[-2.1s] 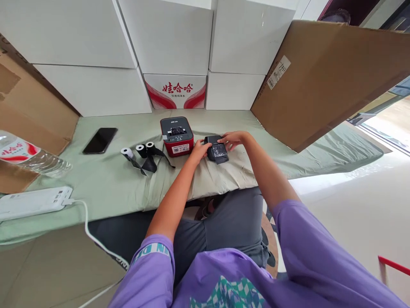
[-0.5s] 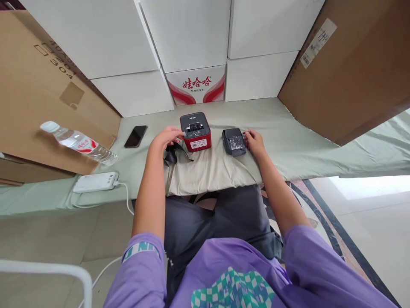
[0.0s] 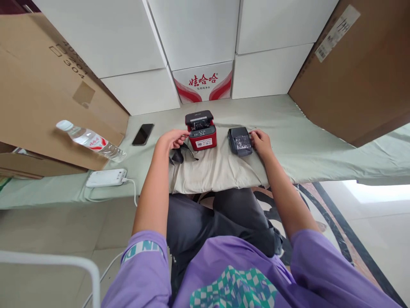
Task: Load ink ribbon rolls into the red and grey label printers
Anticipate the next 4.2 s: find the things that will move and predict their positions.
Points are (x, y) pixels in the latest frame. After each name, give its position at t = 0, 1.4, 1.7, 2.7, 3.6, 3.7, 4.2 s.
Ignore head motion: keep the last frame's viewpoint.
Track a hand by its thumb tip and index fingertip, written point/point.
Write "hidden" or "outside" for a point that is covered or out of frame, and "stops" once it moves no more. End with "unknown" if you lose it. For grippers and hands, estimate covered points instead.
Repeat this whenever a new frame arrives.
black ribbon roll with white core: (176, 155) (176, 155) (176, 155) (172, 144) (198, 123) (201, 124) hidden
black ribbon roll with wide hollow centre: hidden (202, 125) (191, 118) hidden (145, 155) stops
left hand: (194, 136)/(185, 136) (194, 131)/(198, 130) (187, 122)/(188, 116) (171, 146)/(173, 142) (198, 123)/(201, 119) (200, 123)/(203, 121) unknown

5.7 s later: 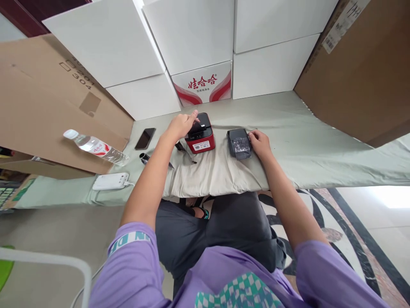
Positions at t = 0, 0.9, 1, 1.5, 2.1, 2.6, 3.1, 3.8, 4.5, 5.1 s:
white roll with black ribbon tail: hidden (161, 151) (161, 151) (161, 151) (161, 151) (161, 151) (161, 151) (161, 151) (161, 153) (177, 145)
black ribbon roll with white core: hidden hidden hidden hidden (237, 136) (237, 136) (236, 136) (174, 156) (177, 160) (177, 160)
left hand: (198, 110)/(198, 125) (230, 144)/(228, 137) (230, 144)/(228, 138) (227, 146)/(227, 139) (224, 145)/(226, 140) stops
right hand: (248, 133)/(248, 138) (250, 132)/(246, 137) (251, 132)/(246, 135) (255, 131)/(249, 131) (247, 129)/(253, 113) (242, 125)/(245, 115) (240, 142)/(239, 138) (175, 154)/(173, 151) (159, 151)/(158, 148) (177, 153)/(183, 142)

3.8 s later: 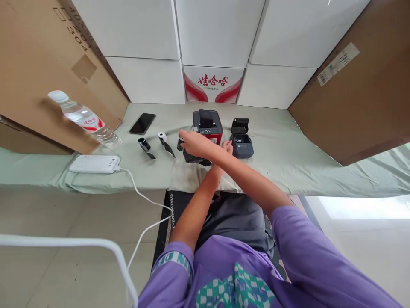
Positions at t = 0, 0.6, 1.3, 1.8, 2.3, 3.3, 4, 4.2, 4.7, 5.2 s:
white roll with black ribbon tail: (163, 139) (163, 141) (196, 133) (239, 139) (240, 141) (243, 145) (247, 146) (243, 146) (229, 148) (230, 156)
right hand: (184, 144)/(181, 140) (162, 139)/(160, 135) (197, 141)/(202, 132) (245, 134)/(226, 130) unknown

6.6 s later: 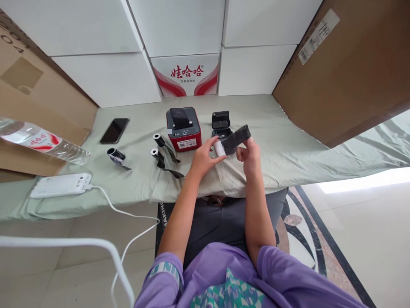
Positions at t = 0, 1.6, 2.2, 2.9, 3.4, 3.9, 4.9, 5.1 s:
grey label printer: (221, 127) (229, 138) (230, 140) (228, 141) stops
white roll with black ribbon tail: (220, 150) hidden (226, 134) hidden hidden hidden hidden hidden
left hand: (227, 156)/(220, 136) (219, 121)/(226, 117) (217, 128)/(221, 126) (219, 138)/(218, 135) (219, 140)/(219, 135) (224, 141)/(220, 136) (214, 140)/(214, 132) (217, 141)/(219, 136)

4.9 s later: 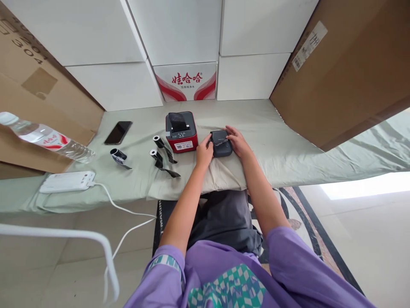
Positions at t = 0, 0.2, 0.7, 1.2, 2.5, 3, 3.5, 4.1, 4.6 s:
left hand: (211, 143)/(212, 135) (214, 144)/(216, 139) (213, 143)/(216, 140) (209, 146)/(212, 140) (207, 148)/(212, 142) (208, 147)/(213, 142) (211, 139)/(213, 140) (209, 136)/(213, 142) (208, 135)/(211, 143)
right hand: (227, 139)/(226, 127) (227, 138)/(225, 128) (227, 138)/(225, 128) (227, 137)/(226, 128) (229, 129)/(231, 124) (216, 154)/(231, 135) (215, 153)/(234, 134) (215, 153)/(230, 136) (214, 154)/(230, 136)

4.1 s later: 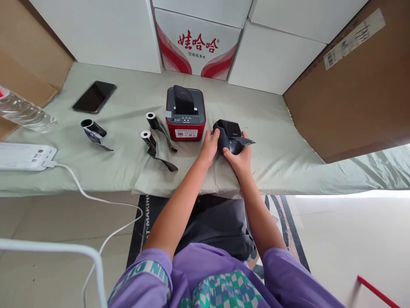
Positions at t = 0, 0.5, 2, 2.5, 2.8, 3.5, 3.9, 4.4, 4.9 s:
grey label printer: (229, 139) (229, 137) (224, 138) (224, 139) (224, 139) (224, 139) (225, 139) (225, 141) (234, 150)
left hand: (217, 125)/(219, 133) (217, 124)/(218, 134) (222, 128)/(217, 133) (222, 128)/(218, 133) (227, 130)/(218, 133) (226, 131)/(219, 134) (226, 129)/(218, 133) (224, 134)/(218, 134) (233, 144)/(227, 140)
right hand: (223, 147)/(241, 130) (221, 148)/(242, 130) (233, 144)/(230, 140) (237, 143)/(231, 140) (236, 143)/(230, 140) (237, 142)/(234, 140) (239, 140)/(236, 139) (242, 143)/(239, 136) (243, 145)/(241, 133)

